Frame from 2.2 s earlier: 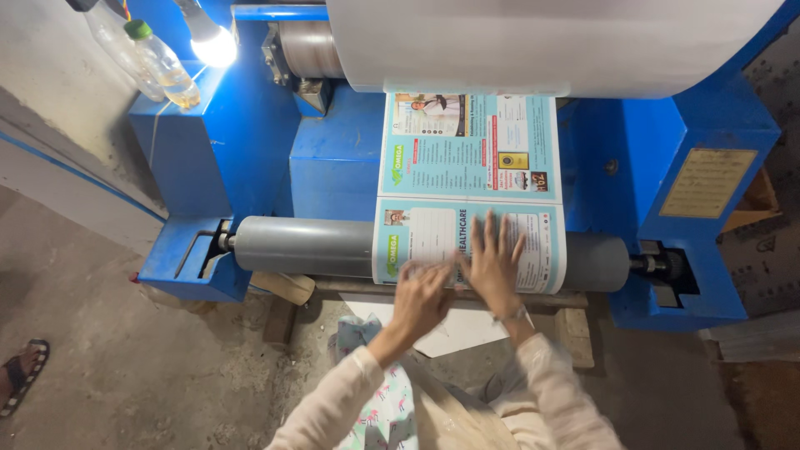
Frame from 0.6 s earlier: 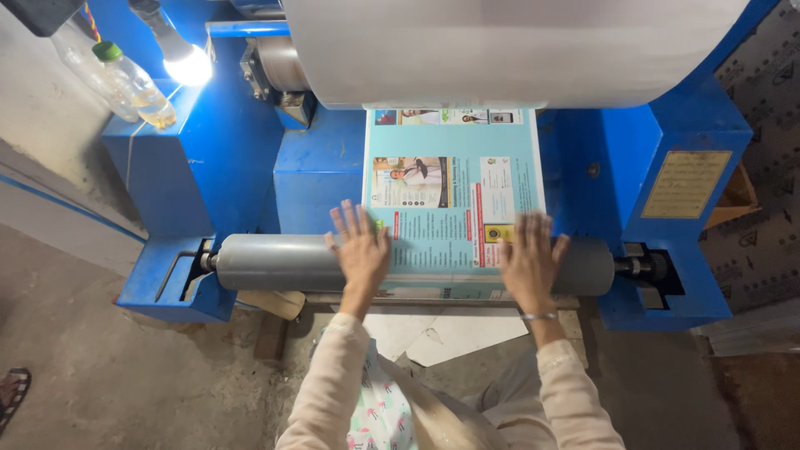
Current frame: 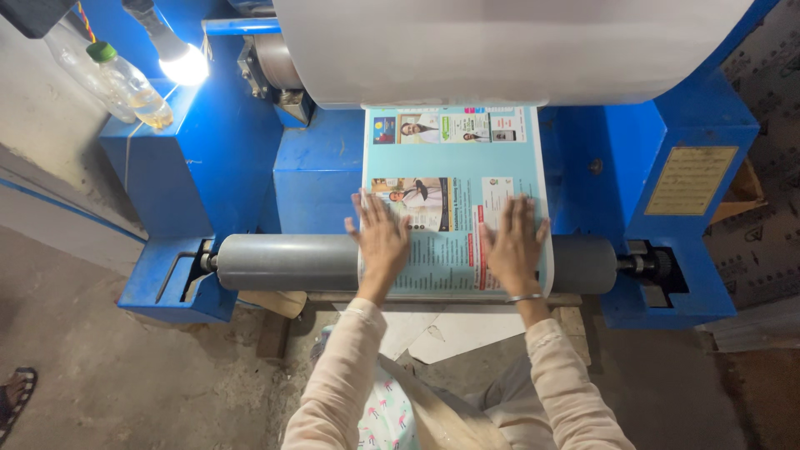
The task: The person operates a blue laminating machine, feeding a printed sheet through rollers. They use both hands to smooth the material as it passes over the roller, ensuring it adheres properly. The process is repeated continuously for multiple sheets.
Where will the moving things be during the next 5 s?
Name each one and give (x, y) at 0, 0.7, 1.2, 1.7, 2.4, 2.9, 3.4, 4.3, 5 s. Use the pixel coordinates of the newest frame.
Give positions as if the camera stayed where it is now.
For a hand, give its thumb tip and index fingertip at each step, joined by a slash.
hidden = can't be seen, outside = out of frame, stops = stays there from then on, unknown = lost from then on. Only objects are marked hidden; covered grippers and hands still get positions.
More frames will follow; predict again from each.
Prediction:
left hand: (405, 216)/(374, 194) (378, 217)/(347, 203) (447, 229)/(411, 203) (442, 273)/(408, 245) (446, 307)/(439, 246) (457, 303)/(441, 265) (399, 232)/(367, 206) (435, 248)/(423, 215) (441, 252)/(422, 222)
right hand: (484, 225)/(512, 198) (504, 223)/(538, 199) (460, 264)/(493, 236) (478, 241)/(517, 209) (477, 302)/(491, 263) (459, 287)/(478, 236) (524, 236)/(557, 211) (451, 253)/(460, 219) (444, 257)/(457, 220)

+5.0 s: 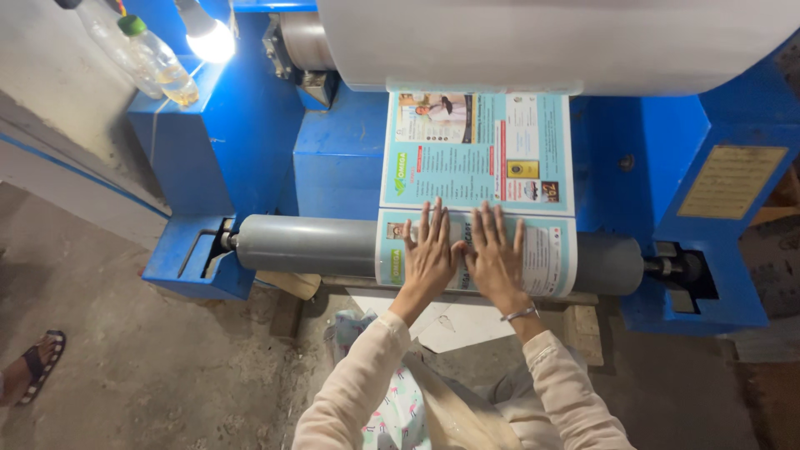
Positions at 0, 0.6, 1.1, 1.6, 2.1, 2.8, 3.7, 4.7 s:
laminated strip of printed turquoise sheets: (478, 191) (476, 189) (476, 191) (476, 188) (480, 193) (477, 190) (473, 191) (504, 189)
left hand: (459, 239)/(442, 207) (460, 241)/(438, 208) (432, 238)/(402, 206) (389, 221)/(357, 203) (403, 215)/(371, 193) (396, 220)/(366, 200) (454, 213)/(425, 191) (431, 230)/(403, 205)
right hand: (462, 245)/(478, 207) (461, 246)/(482, 209) (496, 246)/(523, 212) (533, 226)/(570, 199) (527, 225)/(550, 195) (535, 240)/(566, 213) (482, 246)/(495, 210) (555, 230)/(586, 203)

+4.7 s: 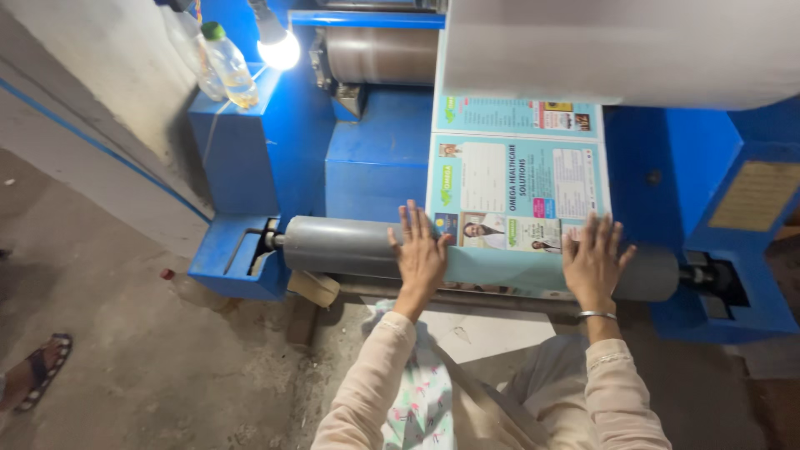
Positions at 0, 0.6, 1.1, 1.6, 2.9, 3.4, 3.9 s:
laminated strip of printed turquoise sheets: (518, 196) (486, 196) (493, 193) (491, 194) (470, 248) (501, 171) (518, 159)
left hand: (447, 233)/(420, 208) (426, 216)/(401, 194) (439, 240)/(410, 214) (441, 266)/(413, 238) (491, 267)/(473, 236) (508, 219)/(491, 184) (487, 223)/(472, 194)
right hand: (564, 236)/(593, 213) (540, 234)/(561, 209) (488, 247)/(510, 216) (481, 272)/(507, 238) unknown

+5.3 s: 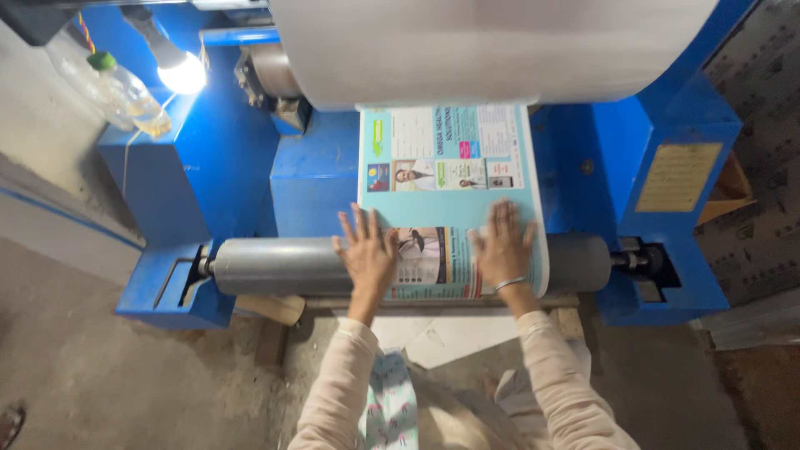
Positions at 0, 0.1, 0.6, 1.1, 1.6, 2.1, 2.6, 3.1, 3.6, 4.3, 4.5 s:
laminated strip of printed turquoise sheets: (449, 200) (447, 194) (449, 186) (450, 184) (449, 184) (450, 190) (446, 182) (448, 190) (448, 186) (450, 194) (445, 183)
left hand: (391, 231)/(371, 210) (368, 231)/(343, 212) (418, 230)/(394, 205) (431, 261)/(424, 228) (364, 228)/(335, 208) (396, 238)/(373, 215) (393, 258)/(367, 233) (379, 243)/(349, 220) (425, 223)/(400, 194) (426, 236)/(398, 208) (378, 226)/(347, 206)
right hand: (473, 232)/(496, 203) (498, 228)/(530, 201) (454, 233)/(470, 202) (436, 257)/(445, 221) (501, 223)/(533, 195) (464, 238)/(482, 206) (453, 268)/(476, 228) (490, 234)/(521, 206) (436, 231)/(456, 195) (450, 235)/(471, 202) (507, 223)/(539, 198)

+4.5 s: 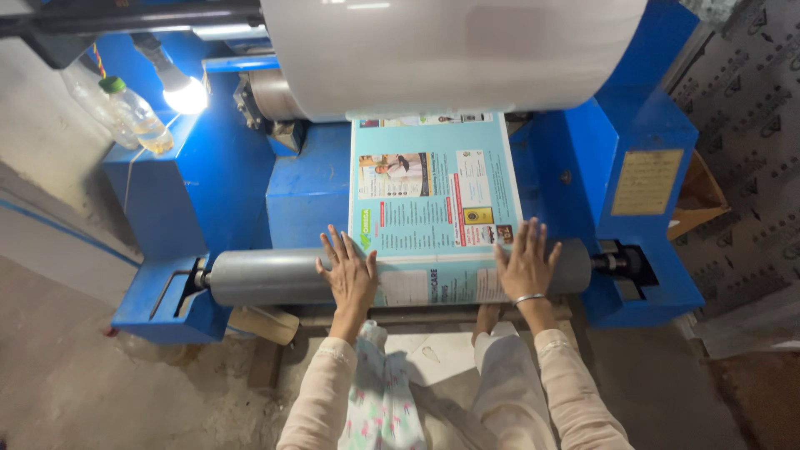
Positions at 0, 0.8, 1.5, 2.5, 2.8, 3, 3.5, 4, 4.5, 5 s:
left hand: (374, 250)/(345, 233) (421, 272)/(393, 243) (383, 262)/(348, 243) (383, 273)/(365, 246) (427, 267)/(414, 240) (395, 243)/(373, 220) (422, 269)/(403, 241) (381, 274)/(349, 252) (393, 237)/(368, 218) (430, 274)/(417, 244)
right hand: (494, 245)/(523, 221) (449, 260)/(475, 227) (430, 244)/(458, 211) (490, 263)/(505, 233) (433, 267)/(435, 236) (463, 243)/(475, 215) (430, 267)/(446, 234) (476, 275)/(504, 245) (467, 238)/(494, 211) (435, 270)/(448, 234)

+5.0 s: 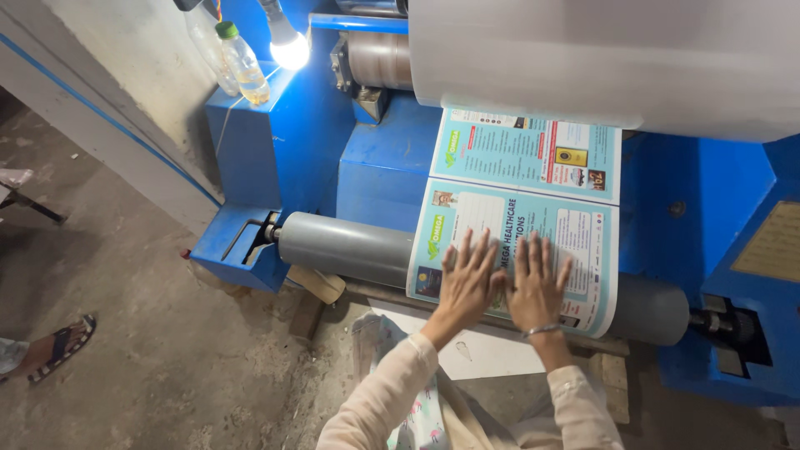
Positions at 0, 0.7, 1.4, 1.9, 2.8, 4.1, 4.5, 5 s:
left hand: (495, 275)/(488, 240) (488, 272)/(483, 241) (478, 270)/(468, 238) (489, 309)/(481, 273) (480, 264)/(465, 233) (493, 284)/(476, 249) (420, 239)/(389, 218) (472, 243)/(450, 216)
right hand: (501, 272)/(524, 237) (508, 278)/(517, 247) (505, 274)/(523, 243) (501, 300)/(530, 269) (504, 265)/(532, 235) (500, 272)/(535, 240) (570, 259)/(625, 242) (522, 251)/(564, 222)

